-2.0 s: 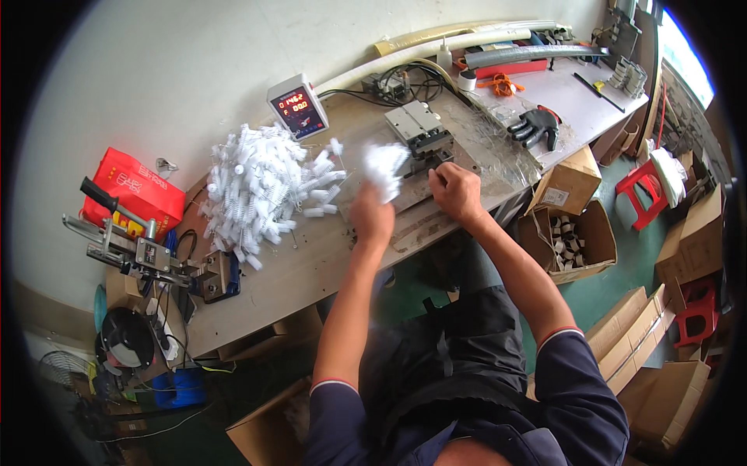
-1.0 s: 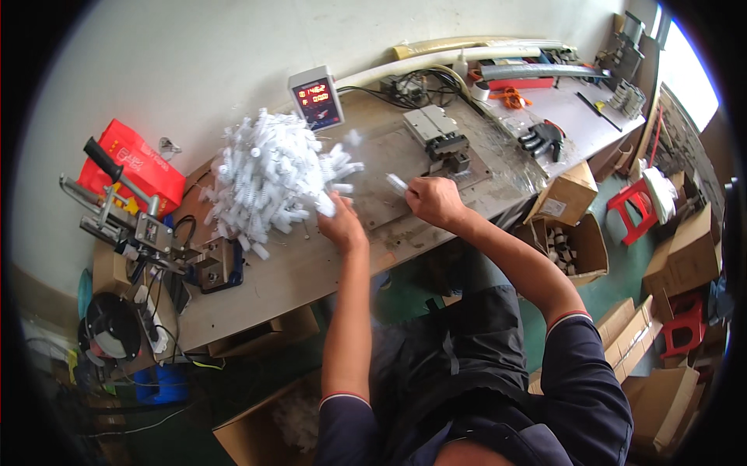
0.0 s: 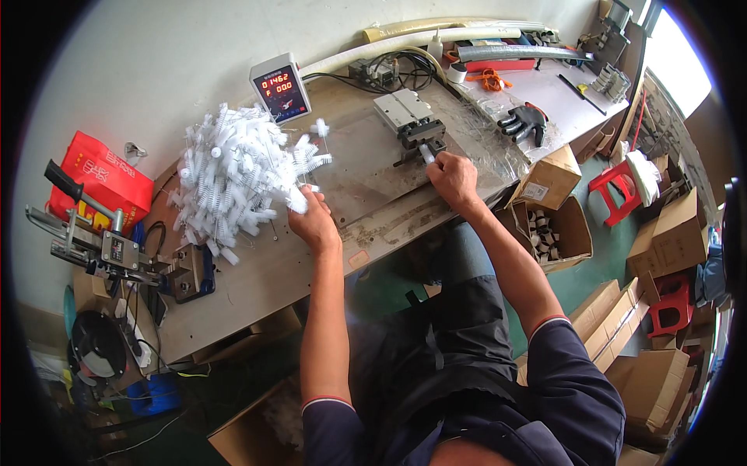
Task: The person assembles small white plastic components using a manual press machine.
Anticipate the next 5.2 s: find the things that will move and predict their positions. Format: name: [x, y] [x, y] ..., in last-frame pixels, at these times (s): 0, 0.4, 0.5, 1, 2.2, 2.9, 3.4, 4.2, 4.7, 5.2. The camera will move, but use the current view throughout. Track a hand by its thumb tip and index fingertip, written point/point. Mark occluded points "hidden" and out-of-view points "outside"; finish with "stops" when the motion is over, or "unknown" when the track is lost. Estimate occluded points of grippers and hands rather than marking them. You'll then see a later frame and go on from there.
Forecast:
bunch of small white brushes: [284, 179] [288, 182] [291, 181] [318, 167] [286, 173] [288, 177] [288, 172] [288, 175] [303, 168] [388, 146]
small white brush: [320, 127] [320, 127] [320, 127] [320, 127] [320, 127] [332, 129] [431, 162] [425, 153] [428, 153] hidden
left hand: [305, 189]/[312, 189] [309, 189]/[315, 188] [309, 189]/[315, 188] [331, 184]/[329, 181] [307, 181]/[307, 179] [308, 181]/[310, 182] [308, 179]/[310, 180] [309, 179]/[312, 180] [316, 181]/[316, 179] [388, 165]/[384, 161]
right hand: [433, 166]/[438, 170] [432, 164]/[437, 168] [432, 164]/[437, 169] [429, 159]/[433, 166] [385, 166]/[394, 170] [341, 147]/[350, 145] [437, 181]/[440, 183] [434, 171]/[438, 172] [430, 163]/[437, 170] [426, 161]/[433, 168]

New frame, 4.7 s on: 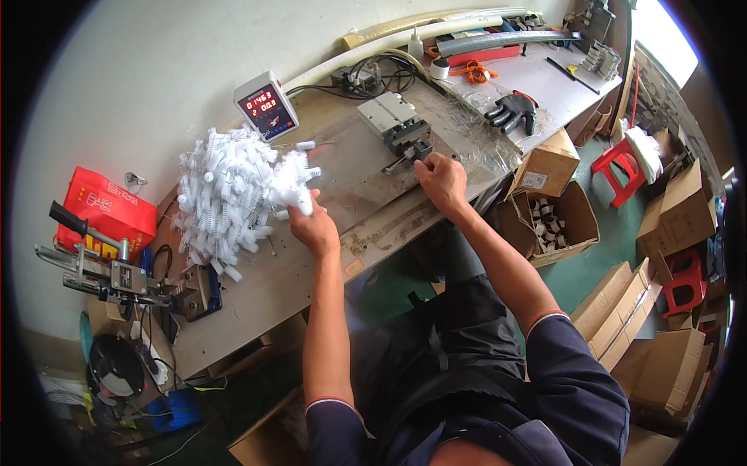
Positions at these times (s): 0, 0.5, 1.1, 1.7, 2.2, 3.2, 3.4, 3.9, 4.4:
bunch of small white brushes: [292, 184] [372, 153] [390, 160] [378, 158] [376, 165] [411, 183] [409, 180] [300, 192] [268, 219]
left hand: [306, 195]/[305, 193] [374, 172]/[370, 168] [377, 181]/[374, 177] [370, 182]/[366, 178] [379, 189]/[378, 189] [398, 199]/[398, 189] [396, 197]/[395, 189] [315, 209]/[313, 201] [283, 223]/[284, 221]
right hand: [416, 164]/[425, 171] [412, 163]/[420, 170] [412, 164]/[420, 169] [416, 161]/[421, 165] [416, 159]/[412, 160] [428, 176]/[424, 179] [424, 174]/[421, 179] [379, 180]/[382, 184] [298, 213]/[298, 206]

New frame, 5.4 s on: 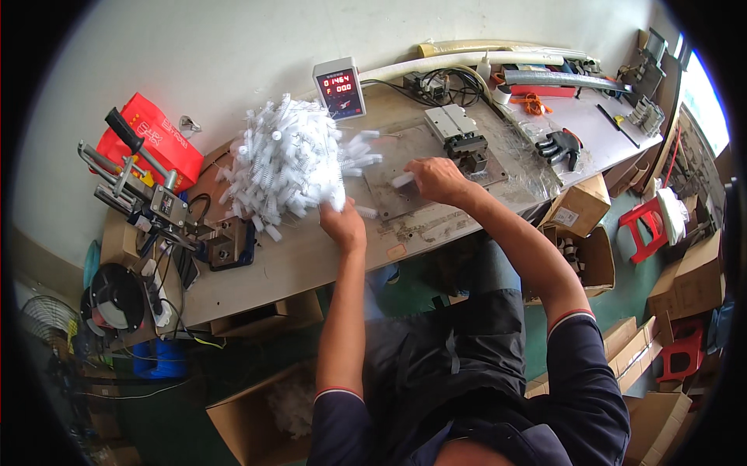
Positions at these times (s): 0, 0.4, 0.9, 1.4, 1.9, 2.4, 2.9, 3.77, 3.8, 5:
bunch of small white brushes: [324, 183] [322, 182] [323, 186] [327, 187] [329, 185] [405, 157] [458, 159] [416, 193] [416, 193] [286, 212]
small white brush: [402, 179] [407, 179] [468, 169] [467, 165] [464, 163] hidden hidden hidden hidden hidden
small white brush: [365, 212] [365, 212] [365, 212] [365, 212] [365, 212] [365, 212] [365, 212] [365, 212] [365, 212] [345, 229]
left hand: [339, 191]/[339, 190] [338, 192]/[339, 191] [340, 192]/[342, 193] [343, 192]/[345, 191] [345, 193]/[347, 191] [406, 180]/[407, 173] [444, 176]/[444, 169] [421, 205]/[429, 209] [422, 207]/[429, 211] [310, 211]/[314, 213]
right hand: [413, 179]/[410, 173] [423, 183]/[425, 181] [476, 182]/[478, 184] [472, 177]/[475, 179] [470, 173]/[473, 177] [468, 170]/[472, 176] [469, 171]/[472, 175] [444, 178]/[439, 184] [444, 179]/[440, 186] [359, 216]/[358, 215]

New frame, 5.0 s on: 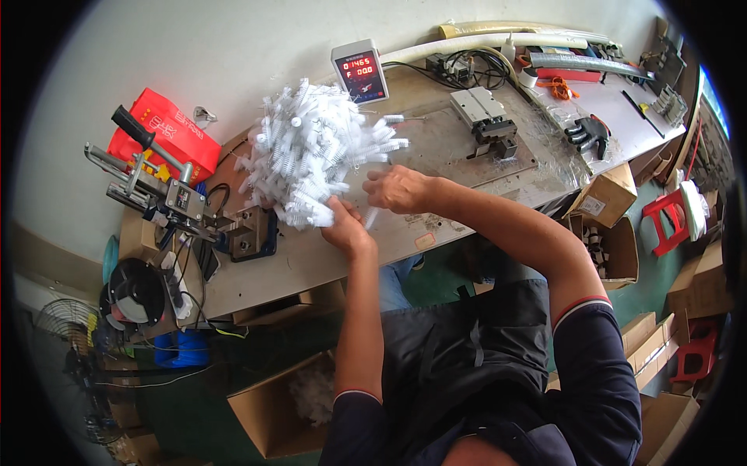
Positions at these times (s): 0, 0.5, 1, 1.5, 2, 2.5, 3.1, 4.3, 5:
bunch of small white brushes: [309, 200] [321, 197] [385, 152] [391, 152] [457, 141] [492, 147] [353, 159] [358, 155] [364, 157]
small white brush: [371, 217] [490, 166] [496, 149] [497, 148] [493, 147] hidden hidden hidden hidden
small white brush: hidden hidden hidden hidden hidden hidden hidden [424, 167] [501, 156]
left hand: [334, 198]/[339, 200] [345, 189]/[352, 191] [403, 158]/[411, 168] [406, 162]/[408, 161] [455, 159]/[454, 149] [474, 160]/[476, 158] [371, 170]/[362, 169] [371, 169]/[369, 166] [377, 173]/[373, 165]
right hand: [385, 203]/[385, 202] [496, 181]/[499, 183] [502, 163]/[504, 167] [502, 161]/[504, 165] [498, 157]/[502, 164] [514, 142]/[509, 164] [405, 150]/[402, 139] [447, 168]/[449, 168] [507, 169]/[511, 173]

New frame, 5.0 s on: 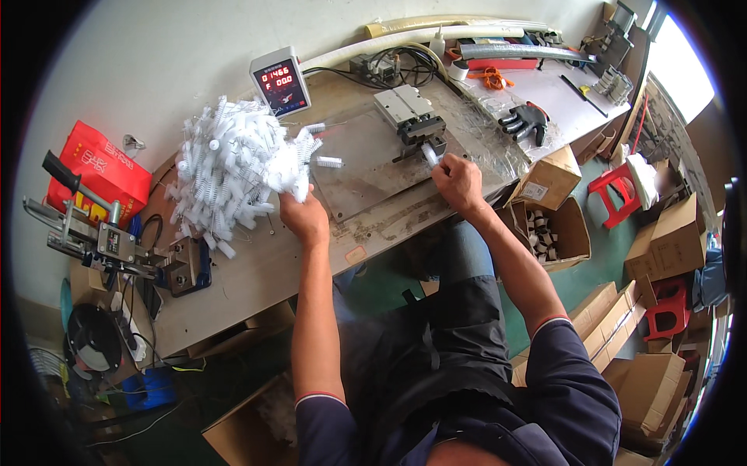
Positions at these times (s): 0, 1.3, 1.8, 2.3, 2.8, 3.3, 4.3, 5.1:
bunch of small white brushes: [287, 172] [325, 160] [411, 145] [366, 144] [317, 163] [286, 178] stops
small white brush: [329, 162] [329, 162] [329, 162] hidden hidden hidden [426, 156] [418, 149]
left hand: [301, 188]/[297, 180] [333, 177]/[328, 168] [399, 163]/[397, 158] [380, 165]/[382, 167] [330, 181]/[339, 183] [307, 186]/[313, 188] [311, 188]/[317, 192] [314, 188]/[321, 192]
right hand: [438, 168]/[443, 172] [427, 157]/[432, 164] [427, 161]/[431, 162] [424, 156]/[430, 163] [385, 171]/[392, 171] [331, 159]/[330, 154] [435, 168]/[439, 171] [429, 158]/[433, 163]

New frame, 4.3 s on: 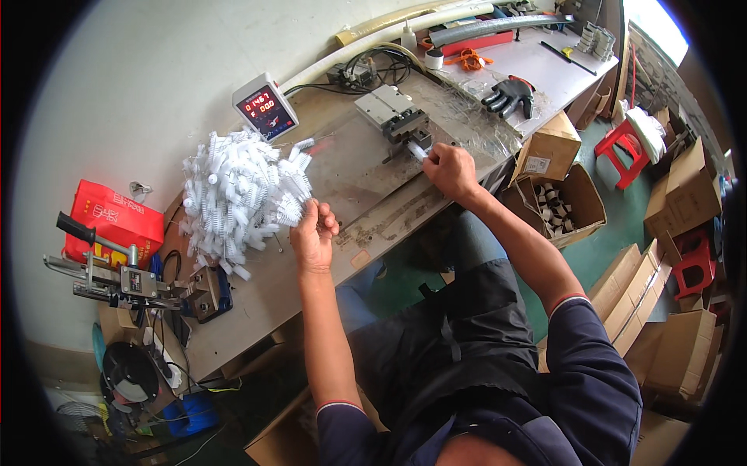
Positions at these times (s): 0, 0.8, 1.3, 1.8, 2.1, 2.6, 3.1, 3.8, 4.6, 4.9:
bunch of small white brushes: [287, 196] [290, 197] [333, 158] [411, 138] [346, 156] [285, 186] [281, 187] [280, 188] [287, 186] [342, 156]
small white brush: [305, 144] [305, 144] [305, 144] [305, 144] [305, 144] [310, 144] [358, 166] [412, 146] [411, 142] hidden
left hand: [311, 201]/[317, 204] [313, 201]/[320, 204] [353, 172]/[356, 171] [398, 160]/[397, 153] [346, 180]/[342, 165] [298, 197]/[299, 197] [294, 199]/[298, 198] [294, 199]/[294, 196] [298, 199]/[298, 192] [350, 178]/[347, 170]
right hand: [428, 161]/[433, 163] [420, 152]/[426, 156] [418, 150]/[426, 154] [423, 152]/[427, 151] [396, 165]/[404, 167] [322, 136]/[325, 134] [374, 174]/[379, 175] [423, 158]/[427, 159] [417, 150]/[425, 156] [415, 151]/[423, 155]

